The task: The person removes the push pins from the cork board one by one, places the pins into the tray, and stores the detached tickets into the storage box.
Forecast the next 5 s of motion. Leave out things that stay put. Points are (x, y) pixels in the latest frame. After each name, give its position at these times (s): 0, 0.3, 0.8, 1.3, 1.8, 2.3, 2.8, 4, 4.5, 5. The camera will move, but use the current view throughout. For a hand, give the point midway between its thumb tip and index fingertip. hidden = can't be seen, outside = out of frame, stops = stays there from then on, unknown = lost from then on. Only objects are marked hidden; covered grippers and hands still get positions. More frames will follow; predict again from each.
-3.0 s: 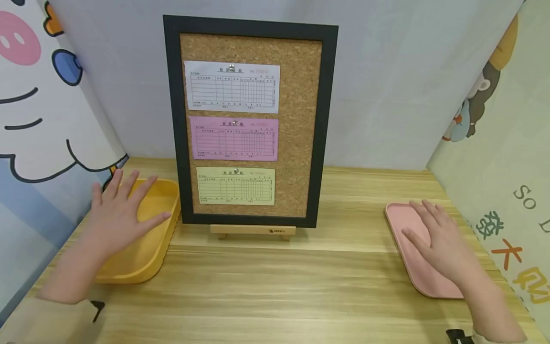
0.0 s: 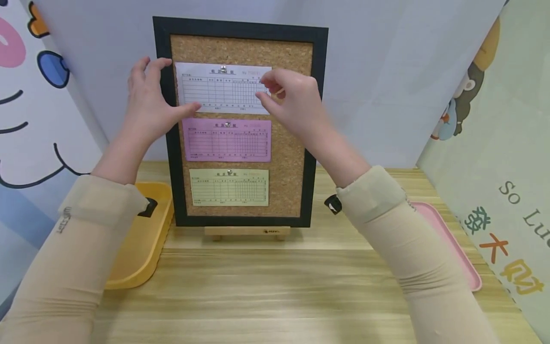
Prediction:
left hand: (186, 86) (188, 83) (189, 80) (189, 82) (195, 93) stops
right hand: (257, 94) (244, 87) (233, 80) (230, 76) stops

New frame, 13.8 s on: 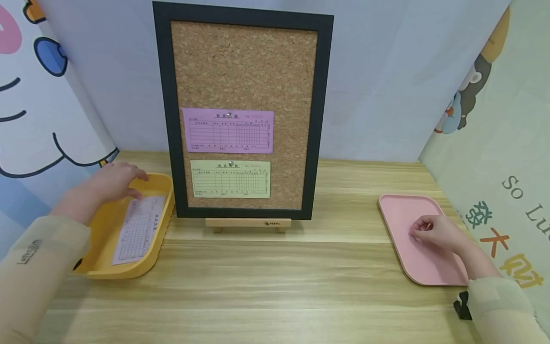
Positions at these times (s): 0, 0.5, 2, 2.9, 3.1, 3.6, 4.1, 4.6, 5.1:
left hand: (151, 189) (155, 176) (169, 148) (190, 139) (192, 137) (193, 131) (195, 126) stops
right hand: (400, 228) (404, 225) (381, 176) (315, 169) (301, 164) (269, 147) (249, 133) (239, 124) (234, 120)

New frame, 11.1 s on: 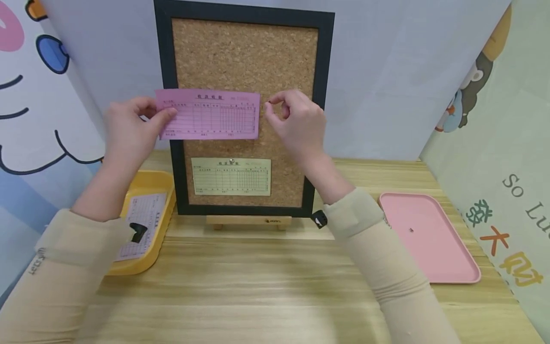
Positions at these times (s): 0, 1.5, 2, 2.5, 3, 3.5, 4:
pink paper ticket: (209, 115) (171, 135) (152, 154) (138, 169) (128, 185) (130, 201) (131, 219)
silver push pin: (267, 103) (351, 114) (389, 124) (407, 144) (413, 161) (413, 185) (410, 209)
left hand: (177, 115) (141, 113) (132, 124) (131, 138) (128, 153) (135, 168) (142, 186)
right hand: (269, 108) (348, 114) (384, 126) (401, 147) (406, 165) (404, 187) (401, 208)

